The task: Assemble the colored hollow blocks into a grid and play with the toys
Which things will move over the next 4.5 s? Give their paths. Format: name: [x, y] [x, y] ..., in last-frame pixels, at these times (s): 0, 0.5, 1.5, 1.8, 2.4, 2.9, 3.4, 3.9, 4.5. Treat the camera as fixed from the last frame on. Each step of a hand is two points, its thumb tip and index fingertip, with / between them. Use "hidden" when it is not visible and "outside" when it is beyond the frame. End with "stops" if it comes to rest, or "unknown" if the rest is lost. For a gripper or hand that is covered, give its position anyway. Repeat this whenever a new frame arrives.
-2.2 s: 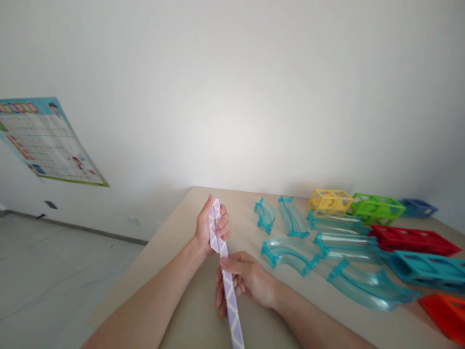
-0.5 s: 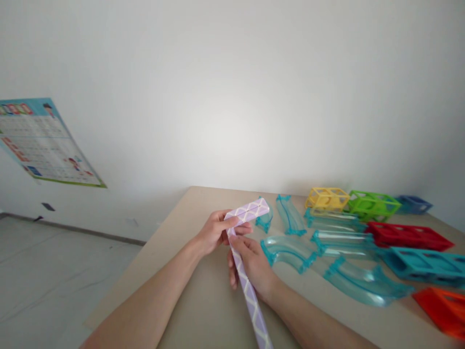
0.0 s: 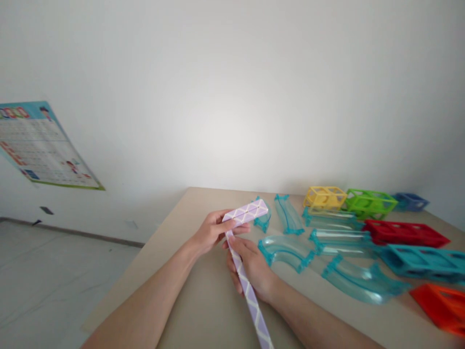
left hand: [238, 222]/[244, 213] [239, 217]/[245, 237] [225, 208]/[234, 214] [228, 221]/[239, 214] [226, 230]/[232, 231] [226, 223]/[232, 218] [232, 216]/[240, 215] [229, 221]/[238, 213] [228, 210]/[230, 225]
right hand: [231, 234]/[223, 244] [234, 231]/[228, 251] [235, 236]/[226, 250] [242, 233]/[238, 255] [235, 235]/[231, 259] [235, 233]/[230, 256] [236, 231]/[227, 252] [231, 237]/[229, 258] [227, 235]/[233, 260]

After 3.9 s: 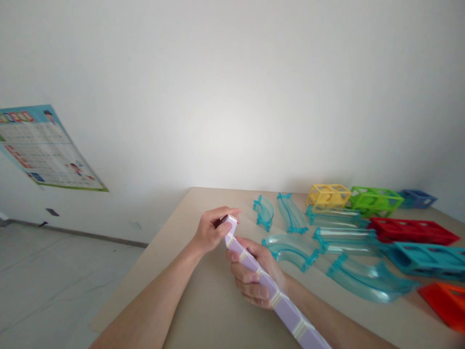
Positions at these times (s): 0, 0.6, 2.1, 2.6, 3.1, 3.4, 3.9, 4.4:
purple and white snake puzzle: [243, 255] [238, 248] [235, 246] [232, 247] [239, 249] [238, 251] [238, 246] [235, 249]
left hand: [232, 221]/[241, 212] [230, 209]/[233, 224] [228, 220]/[232, 231] [228, 237]/[229, 240] [240, 231]/[232, 232] [234, 221]/[229, 224] [229, 209]/[235, 232] [237, 225]/[228, 236]

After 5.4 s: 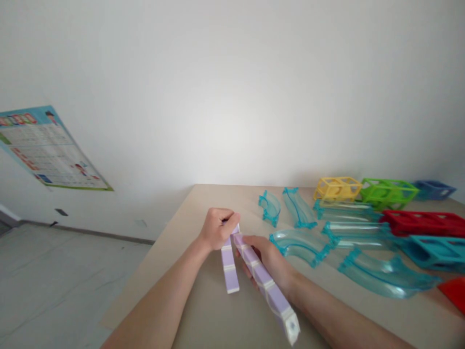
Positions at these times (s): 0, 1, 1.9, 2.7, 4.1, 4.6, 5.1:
purple and white snake puzzle: [242, 252] [242, 259] [239, 256] [245, 258] [255, 254] [247, 262] [254, 260]
left hand: [239, 215]/[224, 230] [235, 210]/[225, 226] [229, 203]/[229, 220] [237, 208]/[240, 223] [242, 216]/[244, 225] [243, 214]/[248, 225] [246, 219]/[248, 228]
right hand: [243, 238]/[239, 258] [241, 236]/[247, 256] [240, 235]/[247, 251] [242, 232]/[253, 252] [251, 225]/[252, 245] [249, 223]/[247, 252] [247, 229]/[246, 245]

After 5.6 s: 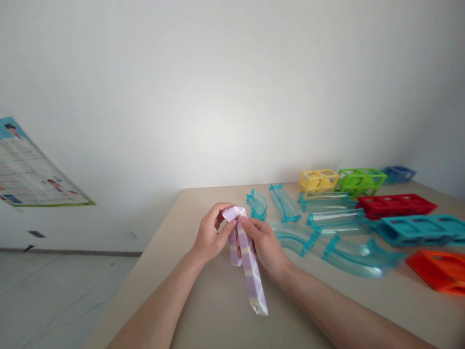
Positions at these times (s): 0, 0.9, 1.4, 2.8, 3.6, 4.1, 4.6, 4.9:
purple and white snake puzzle: [243, 247] [234, 221] [231, 237] [232, 229] [222, 211] [219, 206] [224, 213] [219, 210]
left hand: [234, 220]/[234, 208] [219, 231]/[227, 198] [225, 210]/[232, 208] [239, 217]/[245, 216] [231, 207]/[228, 208] [232, 217]/[225, 201] [232, 221]/[225, 201] [229, 214]/[225, 207]
right hand: [240, 216]/[239, 235] [239, 235]/[233, 229] [241, 222]/[240, 239] [236, 226]/[238, 239] [233, 238]/[237, 246] [232, 231]/[238, 248] [237, 228]/[233, 245] [232, 232]/[237, 238]

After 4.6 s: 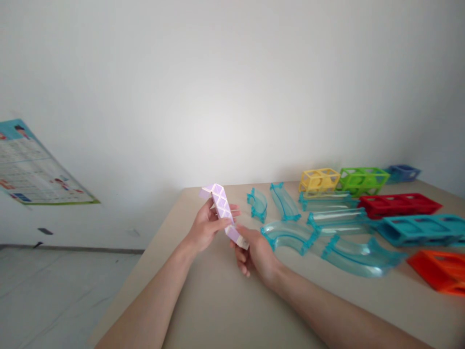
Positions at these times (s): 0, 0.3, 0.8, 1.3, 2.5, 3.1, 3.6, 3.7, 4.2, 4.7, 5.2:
purple and white snake puzzle: [224, 211] [218, 208] [229, 214] [225, 208] [232, 216] [233, 209] [231, 212] [230, 213] [238, 236] [244, 265] [347, 287]
left hand: [231, 220]/[225, 200] [228, 213]/[225, 206] [233, 224]/[234, 217] [229, 225]/[233, 208] [240, 245]/[238, 210] [235, 225]/[236, 210] [236, 221]/[233, 211] [236, 220]/[232, 208] [244, 235]/[239, 226] [228, 217]/[228, 228] [231, 217]/[230, 229]

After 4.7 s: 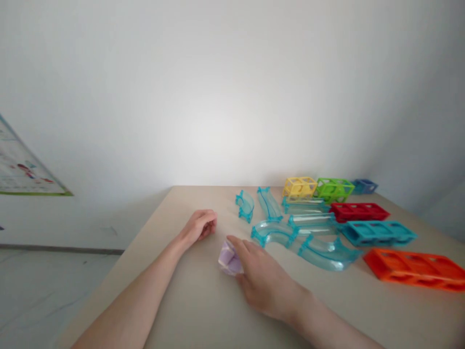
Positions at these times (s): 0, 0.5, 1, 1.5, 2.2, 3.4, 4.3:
purple and white snake puzzle: [231, 259] [316, 273] stops
wide arc teal track: [274, 232] [274, 232] [274, 232] [274, 232] [274, 232] [274, 232] [265, 230]
left hand: [217, 215]/[216, 226] [220, 216]/[218, 227] [228, 226]/[227, 216] [244, 236]/[229, 190] [208, 211]/[210, 191] [251, 259]/[244, 208] [256, 243]/[250, 207]
right hand: [248, 275]/[228, 243] [278, 306]/[251, 272] [200, 298]/[191, 296] [199, 291]/[187, 294] [210, 265]/[196, 243] [315, 241]/[302, 232] unknown

